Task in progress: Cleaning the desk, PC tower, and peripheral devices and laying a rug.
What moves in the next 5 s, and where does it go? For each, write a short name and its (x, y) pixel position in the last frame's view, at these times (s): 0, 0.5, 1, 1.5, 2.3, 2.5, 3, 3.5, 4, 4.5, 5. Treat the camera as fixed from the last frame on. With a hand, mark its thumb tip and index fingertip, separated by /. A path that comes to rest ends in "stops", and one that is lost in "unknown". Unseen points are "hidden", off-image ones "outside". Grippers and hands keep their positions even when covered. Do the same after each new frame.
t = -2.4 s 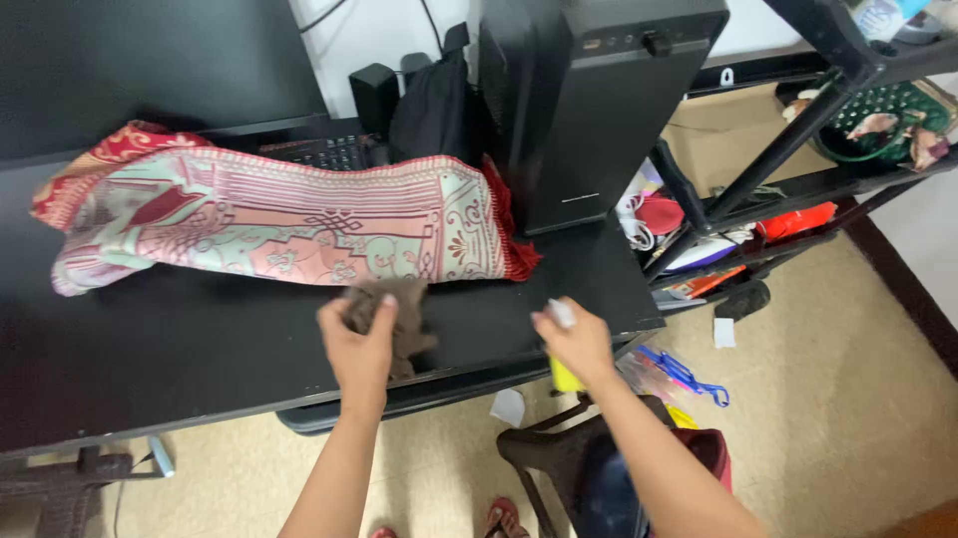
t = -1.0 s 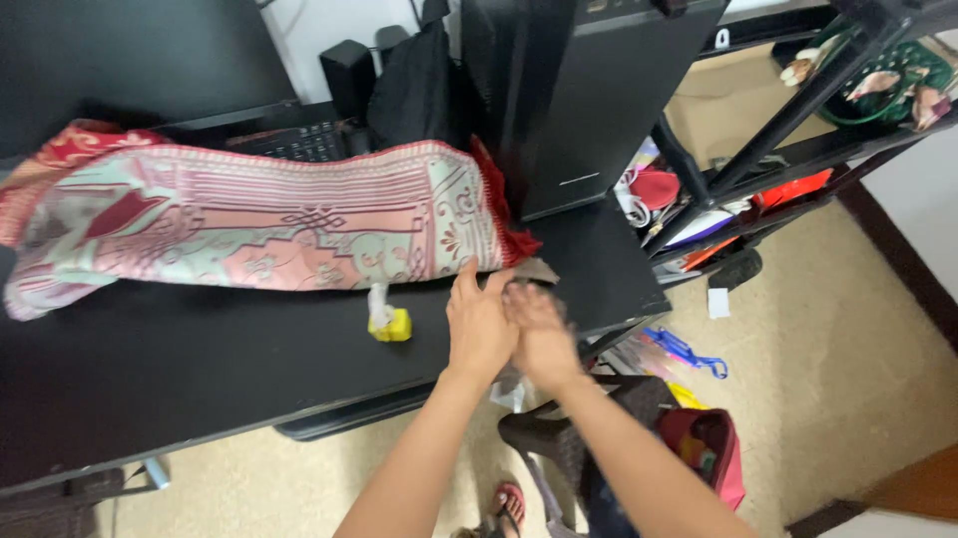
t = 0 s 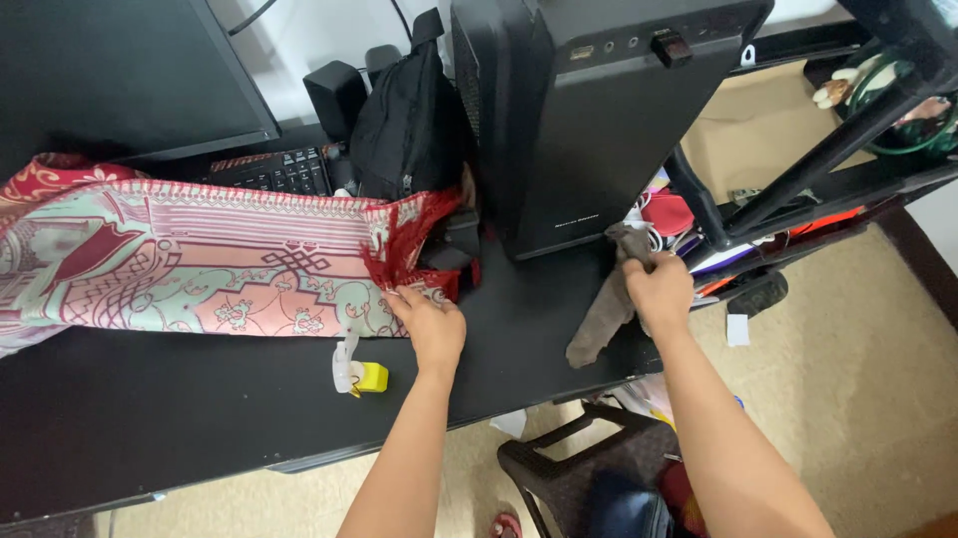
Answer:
red and pink patterned rug: (225, 257) (225, 256) (219, 256) (215, 258) (206, 262) (212, 261) (216, 263) (216, 259) (218, 262) (211, 261) (201, 258)
gray-brown cleaning rag: (614, 299) (584, 311) (545, 335) (575, 328) (536, 340) (563, 336) (571, 335) (574, 331) (555, 335) (538, 337) (559, 339)
left hand: (444, 301)/(397, 286) (457, 323)/(408, 293) (450, 324)/(409, 291) (452, 325)/(411, 291) (452, 336)/(430, 288) (456, 340)/(433, 289) (459, 336)/(435, 291) (463, 333)/(438, 290) (460, 334)/(435, 291) (454, 330)/(423, 287) (473, 298)/(459, 267)
right hand: (629, 261)/(634, 263) (573, 254)/(603, 245) (529, 286)/(523, 262) (592, 263)/(592, 240) (548, 281)/(538, 252) (596, 275)/(596, 240) (599, 264)/(600, 244) (615, 258)/(610, 238) (570, 280)/(553, 257) (538, 278)/(528, 262) (487, 364)/(504, 312)

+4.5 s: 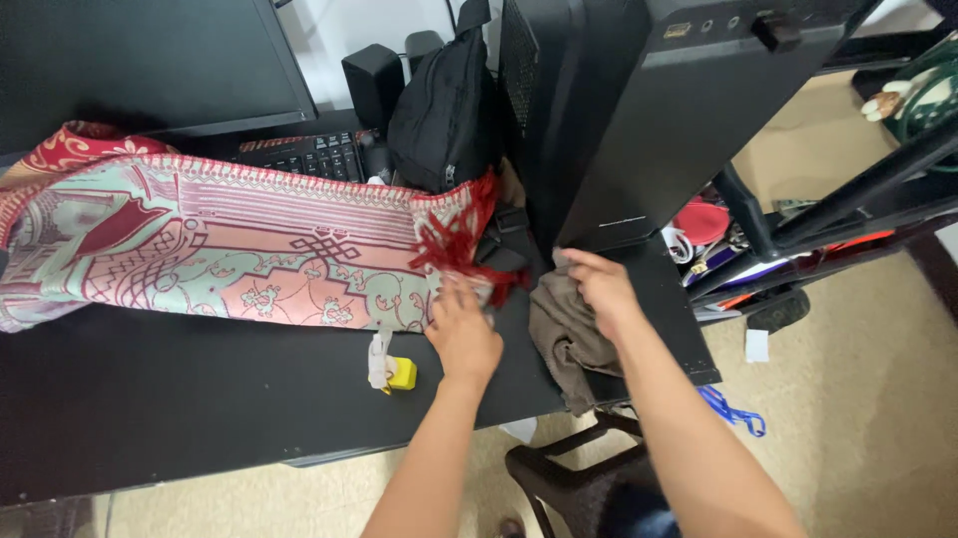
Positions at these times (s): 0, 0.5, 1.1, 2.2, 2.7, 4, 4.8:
red and pink patterned rug: (254, 244) (245, 240) (234, 238) (263, 252) (212, 257) (99, 317) (331, 256)
gray-brown cleaning rag: (572, 332) (598, 335) (531, 344) stops
black waist bag with white stripes: (443, 115) (443, 115) (443, 115) outside outside outside (137, 270)
left hand: (487, 322)/(458, 278) (508, 290)/(495, 259) (444, 220)/(439, 214) (358, 254)/(363, 242) (364, 233)/(319, 229) outside (22, 322)/(116, 277)
right hand: (573, 272)/(563, 256) (522, 357)/(540, 305) (481, 241)/(491, 227) outside outside (47, 360)/(11, 376) (414, 223)/(452, 207)

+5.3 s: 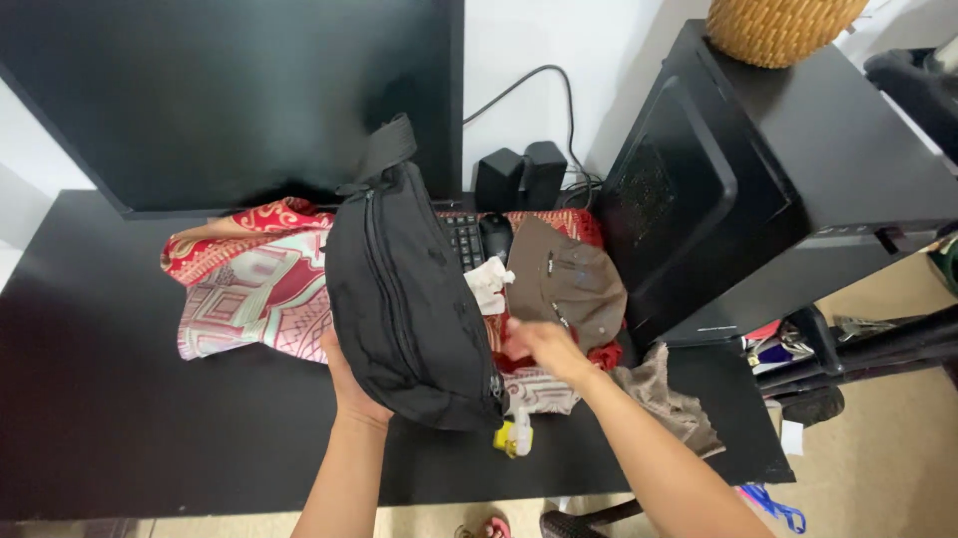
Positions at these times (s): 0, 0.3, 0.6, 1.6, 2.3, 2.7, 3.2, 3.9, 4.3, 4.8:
red and pink patterned rug: (292, 291) (272, 284) (272, 284) (272, 284) (272, 284) (272, 284) (272, 284) (272, 284) hidden hidden
black waist bag with white stripes: (410, 299) (411, 295) (403, 295) (322, 335) (138, 485) (78, 526) outside outside outside outside
brown cap: (566, 284) (563, 281) (560, 257) (446, 344) (228, 452) (162, 468) outside outside outside outside
left hand: (338, 318)/(382, 293) (339, 314)/(385, 288) (327, 314)/(378, 290) (232, 359)/(307, 322) outside/(91, 471) outside outside outside outside outside
right hand: (512, 331)/(507, 355) (579, 323)/(593, 315) (594, 261)/(594, 258) (535, 264)/(480, 241) (261, 392)/(235, 384) (257, 429)/(233, 432) outside outside outside outside

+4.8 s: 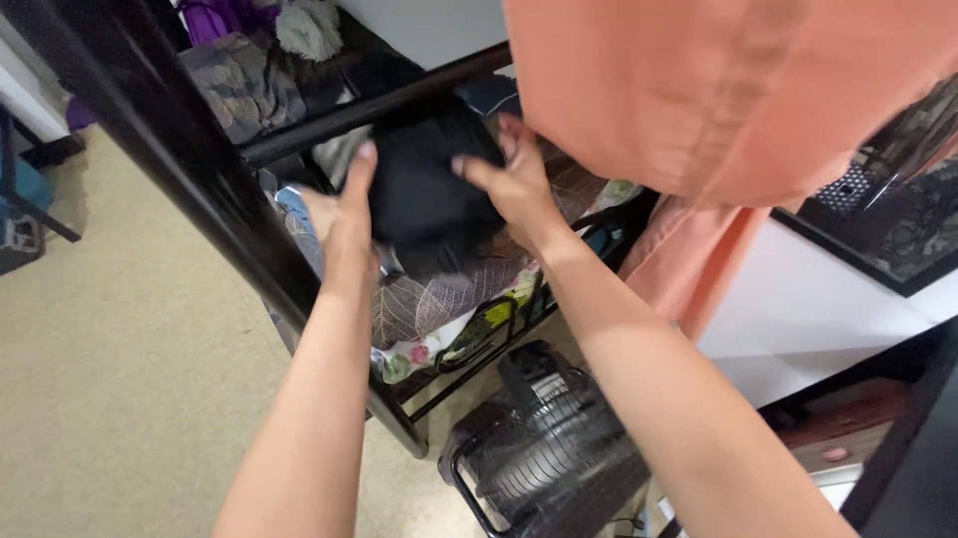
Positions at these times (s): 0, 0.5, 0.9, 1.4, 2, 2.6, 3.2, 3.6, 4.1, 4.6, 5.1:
black waist bag with white stripes: (427, 179) (349, 196) (365, 208) (411, 177) (426, 190) (367, 152) (341, 179) (387, 200) (387, 200) hidden hidden
brown cap: (518, 252) (420, 186) (435, 194) (342, 215) (342, 215) (342, 215) hidden hidden hidden hidden hidden
left hand: (363, 150)/(306, 147) (390, 240)/(348, 209) (342, 225)/(325, 247) (413, 221)/(386, 188) (410, 243)/(387, 206) (406, 170)/(393, 182) (365, 225)/(314, 223) (427, 258)/(391, 240) (551, 318)/(552, 308) (830, 466)/(805, 439) outside
right hand: (459, 161)/(497, 116) (402, 249)/(419, 210) (420, 255)/(426, 236) (469, 235)/(463, 202) (458, 246)/(482, 201) (412, 149)/(419, 145) (372, 221)/(408, 210) (426, 253)/(441, 254) (554, 315)/(552, 310) (835, 471)/(812, 460) outside

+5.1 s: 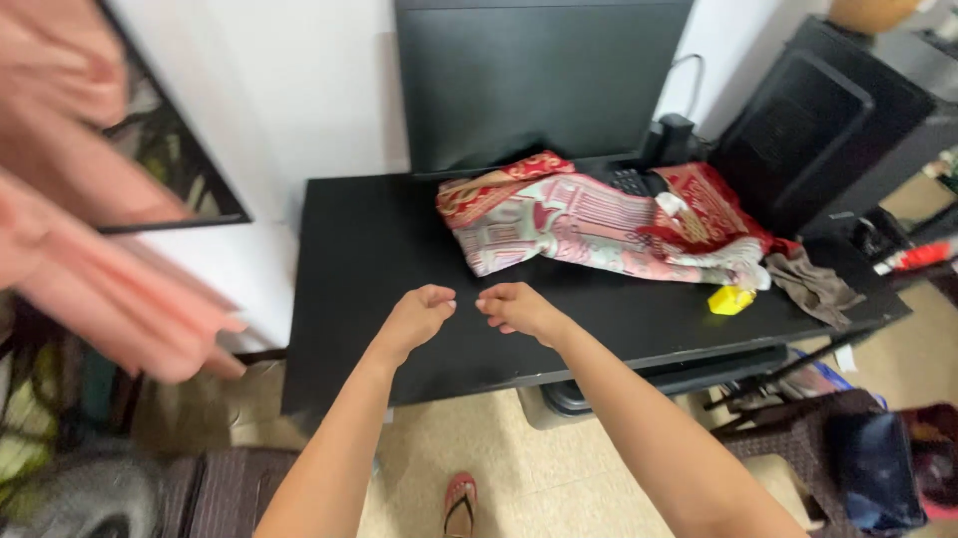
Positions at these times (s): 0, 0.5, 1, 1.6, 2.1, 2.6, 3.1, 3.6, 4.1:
red and pink patterned rug: (599, 224) (599, 224) (567, 234) (543, 240) (541, 251) (536, 249) (538, 243) (518, 250) (545, 254)
gray-brown cleaning rag: (811, 284) (811, 284) (811, 284) (779, 288) (818, 251) stops
crumpled white tissue: (671, 203) (671, 203) (671, 203) (671, 203) (666, 198) (639, 213) (750, 199) (767, 225) (767, 225)
left hand: (451, 304)/(452, 295) (535, 257)/(535, 249) (641, 253)/(639, 249) (681, 259)/(698, 237) (648, 268)/(651, 261) (646, 281)/(640, 274) (613, 219)/(621, 217) (579, 247)/(578, 240) (664, 249)/(665, 242)
right hand: (478, 303)/(479, 301) (570, 265)/(573, 264) (736, 244)/(738, 239) (763, 287)/(759, 273) (675, 214)/(667, 210) (645, 222)/(642, 226) (786, 212)/(789, 210) (714, 202)/(711, 195) (649, 211)/(651, 221)

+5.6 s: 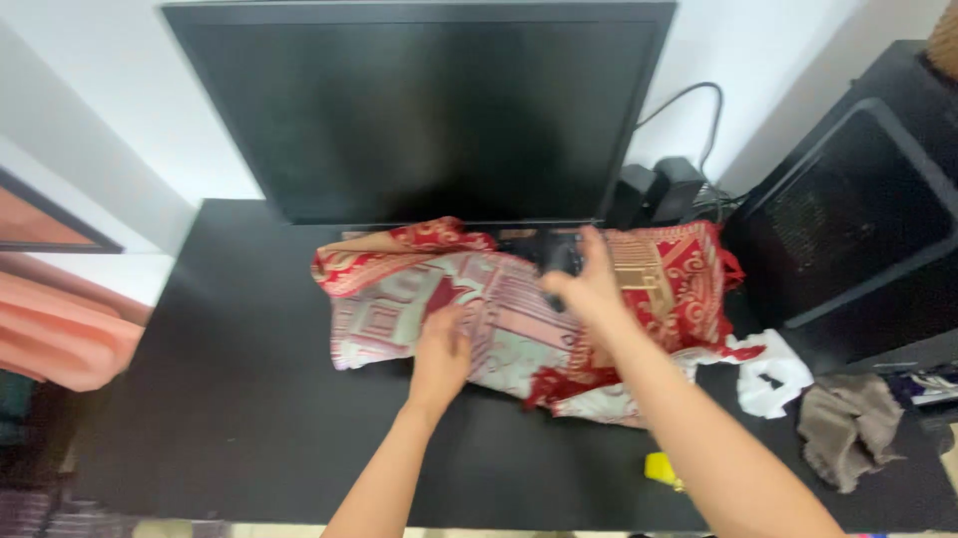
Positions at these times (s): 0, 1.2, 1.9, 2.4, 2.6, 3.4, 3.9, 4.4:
red and pink patterned rug: (516, 321) (505, 301) (463, 297) (451, 296) (459, 297) (448, 307) stops
small yellow spray bottle: (662, 469) (662, 469) (670, 442) (703, 379) (700, 369) (686, 375) (692, 362) (680, 363)
black computer mouse: (560, 272) (322, 383) stops
left hand: (464, 338)/(467, 309) (466, 367)/(474, 332) (623, 353)/(624, 348) (512, 336)/(472, 321) (579, 345)/(575, 292) (698, 326)/(650, 312) (702, 398)/(688, 346) (677, 381)/(668, 354)
right hand: (545, 281)/(586, 227) (507, 369)/(515, 344) (679, 435)/(667, 399) (683, 386)/(716, 343) (679, 385)/(707, 338) (685, 325)/(695, 338) (689, 314)/(708, 333) (746, 370)/(744, 366)

